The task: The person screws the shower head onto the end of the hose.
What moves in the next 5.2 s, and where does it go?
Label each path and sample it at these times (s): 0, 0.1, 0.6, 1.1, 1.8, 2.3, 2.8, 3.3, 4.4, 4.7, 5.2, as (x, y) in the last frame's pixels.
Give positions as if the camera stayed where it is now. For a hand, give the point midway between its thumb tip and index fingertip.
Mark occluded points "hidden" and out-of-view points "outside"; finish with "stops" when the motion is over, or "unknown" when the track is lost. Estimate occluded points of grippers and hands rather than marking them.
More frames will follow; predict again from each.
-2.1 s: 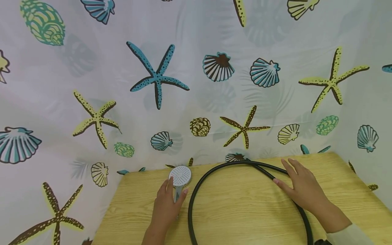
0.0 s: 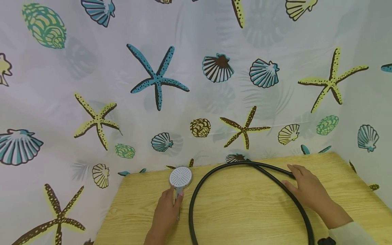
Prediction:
right hand: (266, 168) (266, 168) (267, 168) (268, 168) (270, 169) (271, 169) (273, 169) (274, 169) stops

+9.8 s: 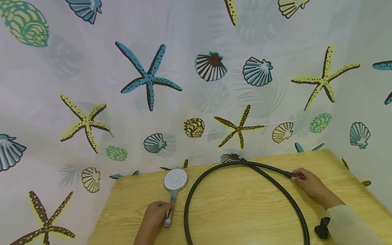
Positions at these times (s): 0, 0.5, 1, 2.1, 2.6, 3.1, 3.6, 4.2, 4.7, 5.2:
chrome shower head: (174, 189) (174, 189) (174, 189) (174, 189) (173, 191) (173, 191) (173, 191) (171, 192) (167, 192) (165, 191)

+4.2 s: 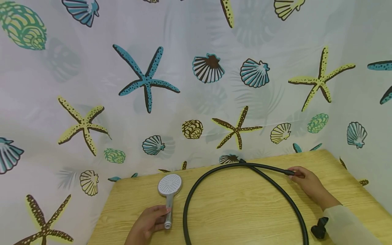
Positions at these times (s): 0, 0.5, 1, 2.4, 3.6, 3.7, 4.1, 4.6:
chrome shower head: (170, 194) (166, 194) (164, 193) stops

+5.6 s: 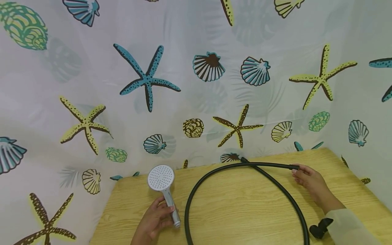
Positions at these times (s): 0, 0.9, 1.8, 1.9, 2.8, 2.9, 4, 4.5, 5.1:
chrome shower head: (165, 189) (166, 187) (169, 186) (169, 186) (170, 184) (170, 184) (171, 184) stops
right hand: (273, 163) (273, 163) (273, 161) (274, 161) (274, 159) (274, 159) (273, 156) stops

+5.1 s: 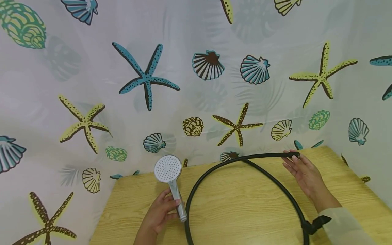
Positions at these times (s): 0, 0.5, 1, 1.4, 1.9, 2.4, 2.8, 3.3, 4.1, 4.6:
chrome shower head: (171, 180) (172, 181) (173, 180) (173, 180) (174, 180) (176, 178) (178, 178) (178, 177) (180, 177) (182, 176)
left hand: (169, 186) (170, 186) (170, 186) (170, 186) (171, 185) (173, 184) (175, 184) (176, 183) (177, 183) (179, 183)
right hand: (272, 151) (272, 150) (272, 149) (272, 149) (273, 148) (273, 147) (272, 146) (271, 146) (268, 145) (266, 144)

